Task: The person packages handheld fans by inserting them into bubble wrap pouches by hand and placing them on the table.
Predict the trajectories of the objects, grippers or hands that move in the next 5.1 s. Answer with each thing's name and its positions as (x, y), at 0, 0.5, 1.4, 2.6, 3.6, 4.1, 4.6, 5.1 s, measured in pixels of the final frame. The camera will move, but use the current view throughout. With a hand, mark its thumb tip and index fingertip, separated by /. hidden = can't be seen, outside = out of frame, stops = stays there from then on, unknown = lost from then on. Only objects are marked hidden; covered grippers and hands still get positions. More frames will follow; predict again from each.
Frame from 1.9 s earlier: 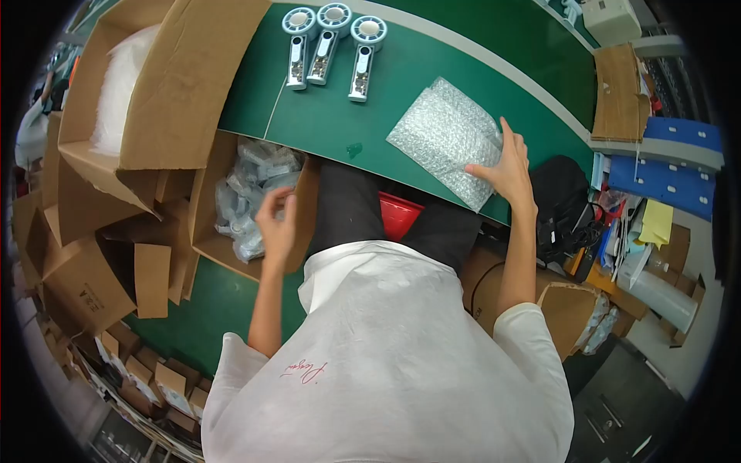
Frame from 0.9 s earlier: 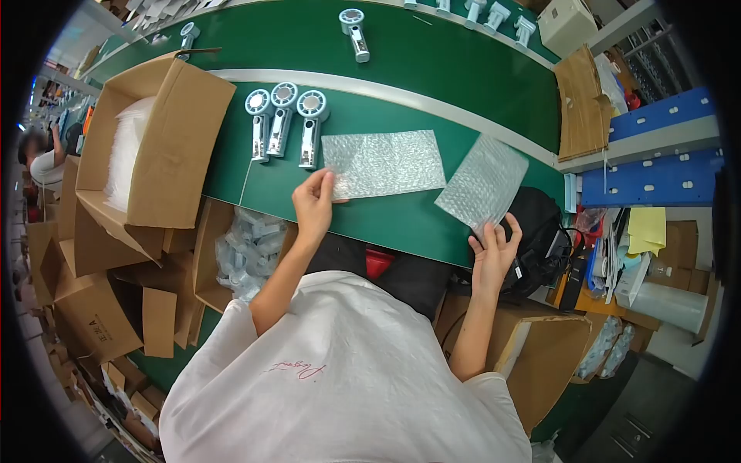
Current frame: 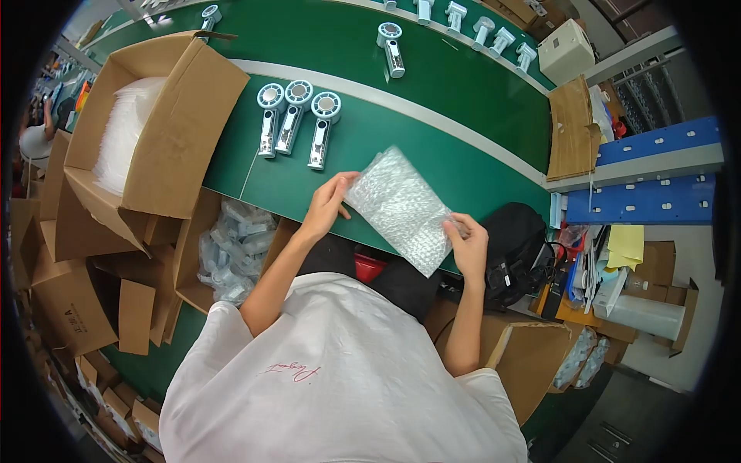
light blue handheld fan: (391, 49) (391, 49) (391, 49) (391, 49) (512, 256) (438, 222) (458, 234) (482, 239)
bubble wrap pouch: (401, 211) (404, 216) (391, 199) (380, 192) (372, 192) (369, 190) (422, 177) (470, 177)
bubble wrap pouch: (394, 199) (412, 210) (399, 197) (371, 180) stops
left hand: (356, 190)/(357, 181) (391, 200)/(398, 178) (381, 204)/(356, 171) (432, 220)/(438, 212) (409, 218)/(419, 204) (402, 205)/(405, 185) (446, 224)/(457, 218) (455, 246)/(466, 244)
right hand: (444, 229)/(450, 215) (417, 220)/(436, 176) (412, 205)/(428, 176) (457, 187)/(467, 165) (502, 267)/(508, 256) (431, 246)/(440, 225) (461, 245)/(473, 220) (495, 259)/(490, 237)

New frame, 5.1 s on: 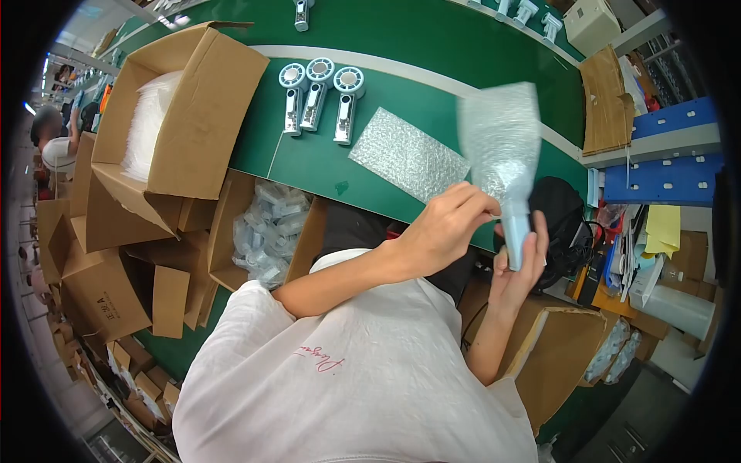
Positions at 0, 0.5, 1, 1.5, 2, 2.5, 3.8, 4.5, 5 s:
light blue handheld fan: (513, 208) (496, 208) (493, 207) (471, 204) (526, 183) (545, 156) (542, 169) stops
bubble wrap pouch: (500, 145) (488, 139) (476, 150) (463, 176) (512, 225) (540, 152) (542, 169) stops
stack of bubble wrap pouches: hidden hidden hidden (527, 354) (527, 354) (527, 354) (514, 342) (541, 329) (613, 341)
left hand: (485, 217)/(496, 214) (462, 201)/(469, 188) (469, 226)/(477, 221) (453, 229)/(455, 216) (524, 186)/(523, 160) (509, 188)/(512, 178) (452, 206)/(456, 198) (450, 208)/(455, 201) (530, 277)/(551, 234)
right hand: (529, 234)/(525, 210) (513, 231)/(517, 205) (506, 230)/(497, 213) (469, 240)/(453, 218) (525, 211)/(545, 205) (551, 174)/(551, 174) (501, 313)/(516, 303) (526, 334)/(547, 329) (600, 365)/(618, 363)

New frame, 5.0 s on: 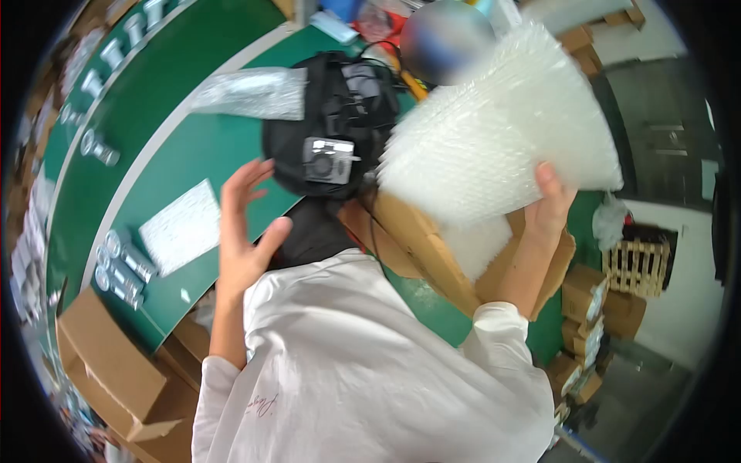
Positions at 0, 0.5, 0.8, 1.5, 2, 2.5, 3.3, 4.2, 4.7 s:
light blue handheld fan: (98, 148) (98, 148) (98, 148) (98, 148) (98, 148) (111, 135) (182, 220) (150, 166) (112, 212)
stack of bubble wrap pouches: (498, 133) (166, 227) (146, 249) (150, 253) (157, 252) stops
bubble wrap pouch: hidden hidden hidden hidden hidden hidden (147, 253) (97, 134) (126, 194)
left hand: (289, 221)/(261, 163) (186, 242)/(149, 203) (153, 260)/(156, 254) (180, 257)/(166, 256) (191, 216)/(183, 219) (185, 227)/(184, 232) (157, 224)/(159, 229) (190, 222)/(174, 230) (141, 238)/(141, 243)
right hand: (526, 166)/(553, 133) (167, 184)/(174, 152) (167, 217)/(173, 170) (185, 220)/(187, 172) (141, 135)/(136, 114) (142, 135)/(144, 120) (224, 221)/(208, 194) (252, 136)/(196, 157) (189, 179)/(170, 148)

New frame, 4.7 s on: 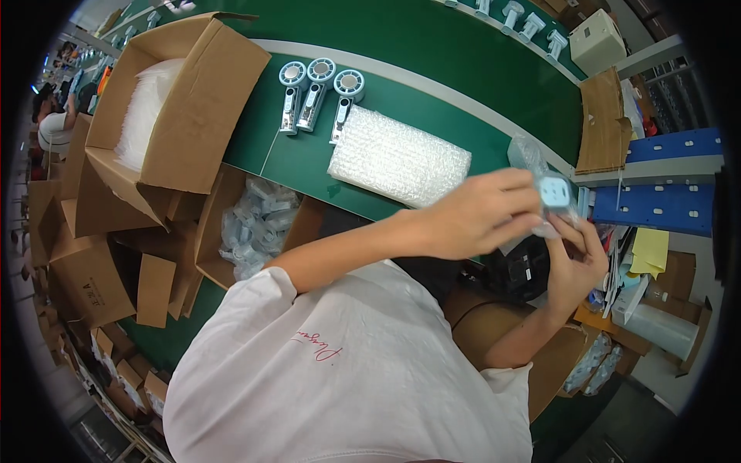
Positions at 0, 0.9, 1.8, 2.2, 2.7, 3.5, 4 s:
light blue handheld fan: (553, 193) (505, 185) (500, 165) stops
light blue handheld fan: (345, 102) (342, 86) (489, 211) (486, 224) (488, 228) (473, 208) (445, 200)
bubble wrap pouch: (556, 197) (505, 183) (503, 167) stops
left hand: (532, 222)/(524, 219) (341, 104)/(324, 62) (479, 236)/(479, 172) (453, 195)/(461, 170) (433, 186)/(427, 182) (423, 191)/(419, 189) (410, 169)/(409, 170)
right hand: (549, 230)/(566, 210) (504, 226)/(516, 216) (444, 251)/(485, 196) (485, 240)/(511, 214) (502, 242)/(518, 218) (484, 240)/(467, 207) (451, 225)/(449, 203)

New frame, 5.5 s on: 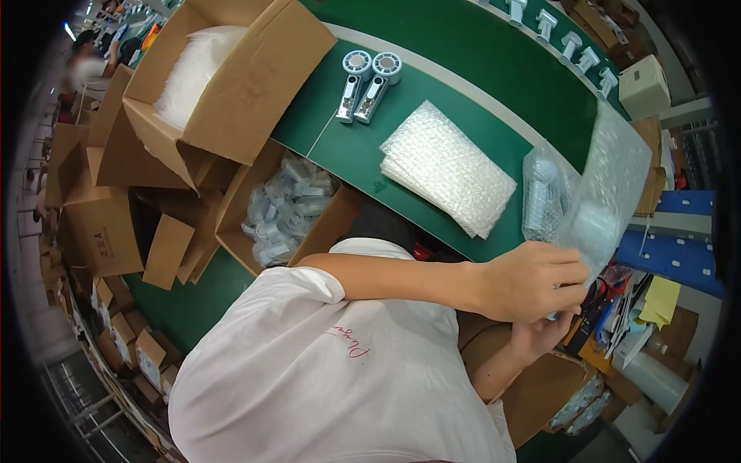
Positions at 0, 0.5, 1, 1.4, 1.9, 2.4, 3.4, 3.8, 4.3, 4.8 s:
light blue handheld fan: (585, 249) (581, 271) (609, 244) (590, 236) (586, 251) stops
light blue handheld fan: (379, 84) (379, 84) (387, 69) (394, 75) (485, 122) (547, 256) (482, 223) (511, 207) (559, 245) (572, 238)
bubble wrap pouch: (604, 191) (558, 232) (605, 239) (591, 236) (586, 252) stops
bubble wrap pouch: hidden hidden hidden hidden hidden hidden (461, 166) (499, 161) (586, 184) (570, 188)
left hand: (570, 291)/(563, 289) (583, 266)/(577, 264) (387, 89)/(388, 63) (387, 91)/(387, 54) (493, 146)/(481, 69) (499, 214)/(509, 192) (471, 179)/(476, 176) (521, 219)/(536, 217) (547, 242)/(558, 240) (568, 263)/(579, 262)
right hand: (581, 296)/(564, 267) (561, 299)/(578, 273) (627, 265)/(632, 257) (576, 261)/(579, 251) (543, 265)/(560, 244) (522, 295)/(527, 236) (476, 241)/(489, 223) (508, 237)/(527, 217) (559, 268)/(581, 256) (569, 278)/(562, 249)

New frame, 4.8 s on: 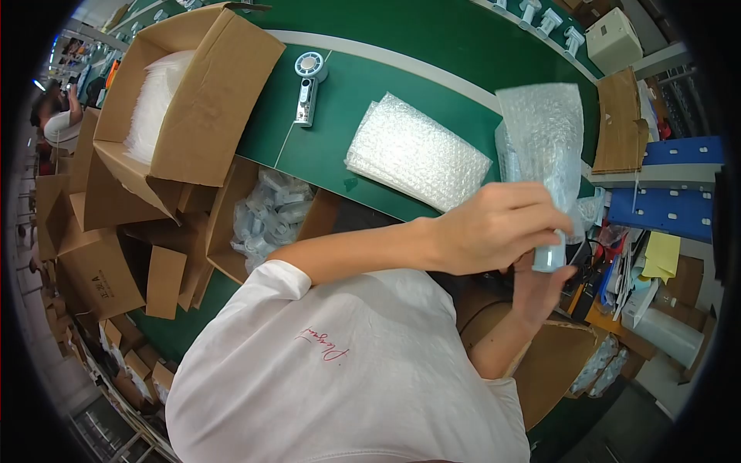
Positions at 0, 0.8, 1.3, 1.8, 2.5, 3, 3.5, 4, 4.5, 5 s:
light blue handheld fan: (553, 208) (598, 184) (566, 193) (572, 195) (572, 195) (572, 195) (572, 195) (572, 195) (572, 195) hidden
light blue handheld fan: (308, 86) (310, 78) (311, 84) (524, 243) (500, 222) (515, 202) (477, 188) (569, 211) (617, 199) (587, 200)
bubble wrap pouch: (542, 156) (596, 181) (565, 202) (569, 205) (569, 205) (569, 205) (569, 205) (569, 205) (569, 205) hidden
bubble wrap pouch: hidden hidden hidden hidden (427, 151) (427, 150) (427, 147) (577, 164) (602, 178) (585, 194)
left hand: (549, 238)/(560, 236) (315, 87)/(292, 59) (315, 116)/(305, 85) (474, 187)/(473, 164) (450, 177)/(450, 171) (449, 175)/(449, 172) (460, 163)/(469, 151) (540, 227)/(563, 226) (623, 144)/(635, 138) (572, 192)/(597, 171)
right hand: (556, 251)/(546, 220) (598, 207)/(609, 206) (549, 229)/(557, 217) (497, 241)/(530, 198) (498, 243)/(526, 196) (500, 216)/(502, 194) (478, 223)/(486, 196) (559, 227)/(556, 203) (549, 233)/(568, 213) (584, 228)/(593, 210)

